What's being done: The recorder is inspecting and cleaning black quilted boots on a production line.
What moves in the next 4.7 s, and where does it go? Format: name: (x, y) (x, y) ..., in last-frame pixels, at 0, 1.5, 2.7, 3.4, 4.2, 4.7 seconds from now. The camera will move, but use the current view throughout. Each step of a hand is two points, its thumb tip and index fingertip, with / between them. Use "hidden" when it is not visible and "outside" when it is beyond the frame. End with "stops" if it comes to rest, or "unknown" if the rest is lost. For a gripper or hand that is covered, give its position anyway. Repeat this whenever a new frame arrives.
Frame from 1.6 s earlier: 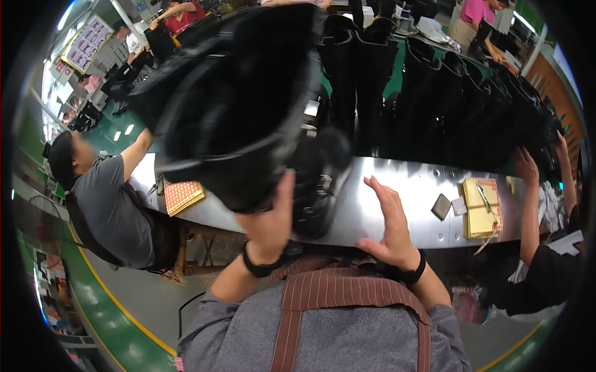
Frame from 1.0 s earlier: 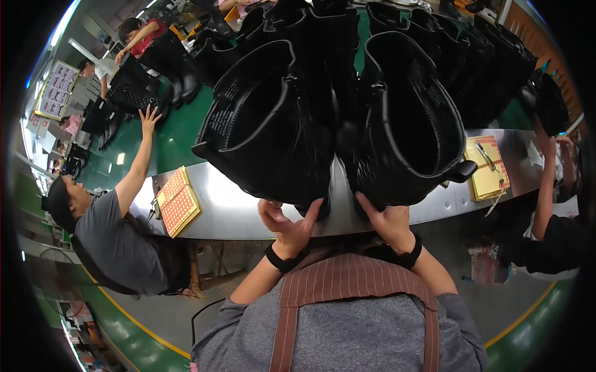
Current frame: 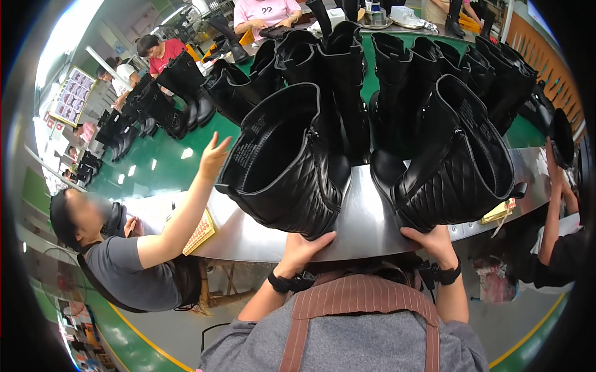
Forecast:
black quilted tall boot: (287, 166) (302, 186) (286, 201) (419, 269) (376, 117) (362, 124)
black quilted tall boot: (452, 163) (451, 189) (346, 249) (479, 266) (463, 135) (451, 146)
left hand: (332, 237)/(318, 212) (339, 223)/(351, 200) (366, 223)/(365, 187) (344, 186)/(371, 185) (335, 197)/(367, 185) (323, 200)/(350, 183)
right hand: (404, 232)/(414, 207) (425, 216)/(404, 201) (419, 185)/(423, 156) (444, 194)/(420, 183) (457, 208)/(433, 196) (461, 202)/(437, 191)

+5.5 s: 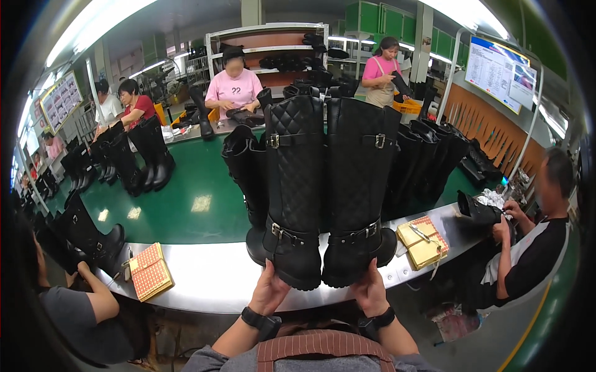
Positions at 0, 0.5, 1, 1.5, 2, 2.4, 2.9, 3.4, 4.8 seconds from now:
black quilted tall boot: (293, 191) (308, 195) (319, 216) (344, 235) (302, 220) (305, 236) (308, 241) (317, 243) (289, 266)
black quilted tall boot: (359, 191) (358, 192) (355, 208) (384, 237) (360, 228) (381, 223) stops
small brown cleaning block: (380, 254) (380, 254) (380, 254) hidden hidden hidden hidden hidden (340, 256)
left hand: (267, 260)/(283, 248) (276, 260)/(301, 254) (284, 262)/(312, 264) (296, 271)/(314, 271) (257, 267)/(279, 263) (257, 273)/(279, 271) (254, 280)/(249, 272) (329, 207)/(323, 209) (309, 220)/(309, 228)
right hand: (376, 259)/(356, 251) (373, 262)/(350, 257) (355, 265)/(341, 260) (354, 290)/(353, 264) (363, 257)/(369, 245) (372, 286)/(392, 269) (324, 252)/(335, 234) (410, 248)/(410, 248) (323, 244)/(338, 242)

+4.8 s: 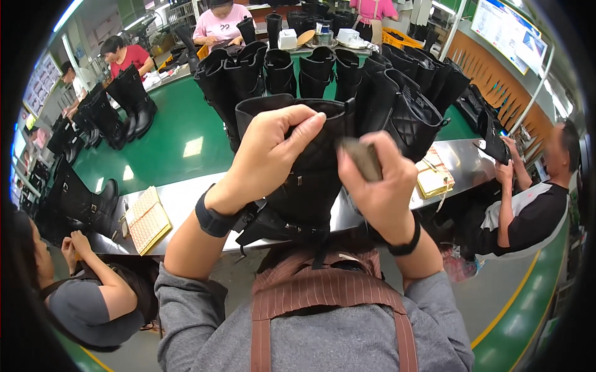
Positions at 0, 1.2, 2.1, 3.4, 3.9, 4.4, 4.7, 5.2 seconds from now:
black quilted tall boot: (300, 177) (307, 164) (307, 127) (290, 154) (283, 156) (307, 147) (308, 160) (331, 166)
black quilted tall boot: (402, 121) (402, 121) (402, 121) (359, 144) (363, 161) (355, 153) (355, 153) (388, 171)
small brown cleaning block: (361, 160) (398, 141) hidden (400, 178) (400, 178) (400, 178) hidden hidden
left hand: (323, 119)/(321, 132) (312, 116)/(318, 127) (262, 43)/(275, 44) (324, 228)/(302, 198) (311, 231)/(302, 203) (312, 223)/(312, 191) (282, 199)/(284, 182) (302, 196)/(306, 191)
right hand: (341, 147)/(358, 143) (381, 123)/(393, 127) (393, 178)/(398, 165) (341, 223)/(360, 185) (368, 217)/(377, 167) (379, 140)/(344, 66) (407, 163)/(418, 116) (359, 213)/(353, 206)

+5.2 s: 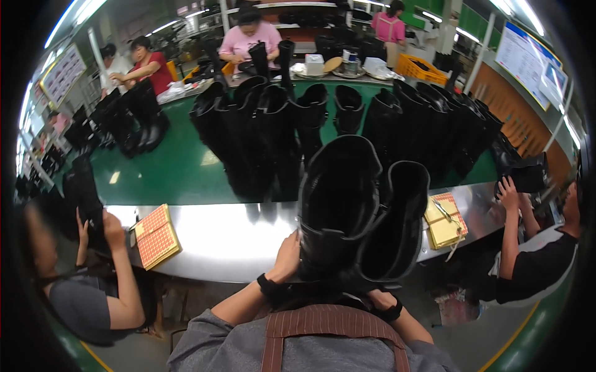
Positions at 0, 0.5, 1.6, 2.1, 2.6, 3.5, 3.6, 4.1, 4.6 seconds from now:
black quilted tall boot: (335, 209) (394, 274) (296, 169) (299, 163) (297, 147) (300, 170) (297, 168) (294, 164) (302, 142)
black quilted tall boot: (391, 228) (485, 263) (381, 174) (381, 164) (384, 148) (404, 175) (407, 173) (404, 173) (400, 148)
left hand: (302, 238)/(307, 232) (307, 238)/(335, 241) (260, 235)/(287, 220) (262, 232)/(288, 219) (268, 234)/(283, 217) (271, 250)/(281, 231) (263, 250)/(273, 230) (259, 247)/(268, 229) (264, 232)/(276, 214)
right hand: (355, 265)/(351, 256) (389, 271)/(369, 265) (408, 237)/(385, 223) (408, 233)/(386, 222) (403, 236)/(383, 222) (402, 254)/(403, 236) (410, 255)/(412, 236) (408, 254)/(408, 236) (405, 240)/(400, 223)

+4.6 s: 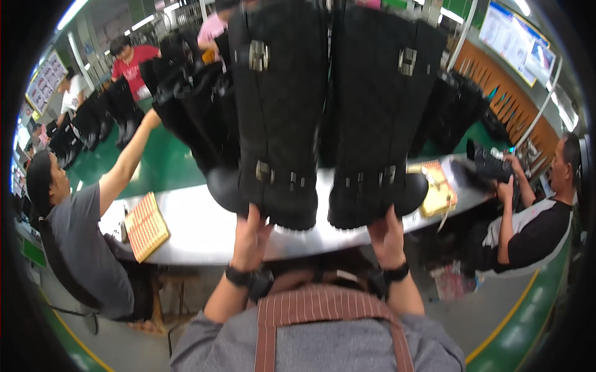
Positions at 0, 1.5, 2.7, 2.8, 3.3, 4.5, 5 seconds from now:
black quilted tall boot: (277, 116) (291, 136) (248, 136) (241, 143) (222, 158) (310, 178) (308, 175)
black quilted tall boot: (377, 116) (361, 136) (368, 147) (366, 150) (375, 138) stops
left hand: (246, 207)/(257, 190) (256, 200)/(279, 188) (271, 213)/(281, 213) (272, 215)/(281, 215) (278, 238)/(285, 227) (295, 228)/(298, 215) (295, 217)/(304, 214)
right hand: (390, 208)/(384, 191) (393, 201)/(373, 192) (350, 216)/(349, 196) (350, 216)/(349, 197) (439, 173)/(439, 173) stops

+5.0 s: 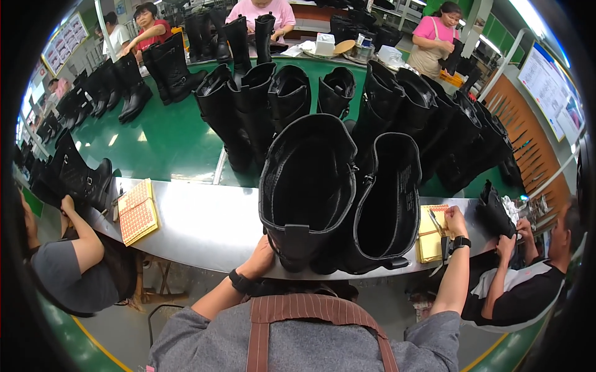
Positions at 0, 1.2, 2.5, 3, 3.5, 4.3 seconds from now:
black quilted tall boot: (305, 195) (328, 191) (421, 147) outside (311, 55) (302, 45)
black quilted tall boot: (384, 206) (384, 206) (431, 248) outside (330, 61) (320, 45)
small red sticker: hidden (344, 201) hidden outside (325, 27) (308, 20)
black quilted tall boot: (290, 98) (290, 98) (290, 98) (290, 98) (290, 98) (279, 106)
left hand: (282, 238)/(293, 235) (290, 230)/(294, 211) (280, 229)/(286, 208) (239, 201)/(245, 201) (243, 211)/(247, 212) (309, 161)/(293, 134)
right hand: (445, 214)/(447, 213) (382, 233)/(393, 225) (543, 66)/(534, 49) outside (329, 51)/(329, 30) (362, 249)/(368, 247)

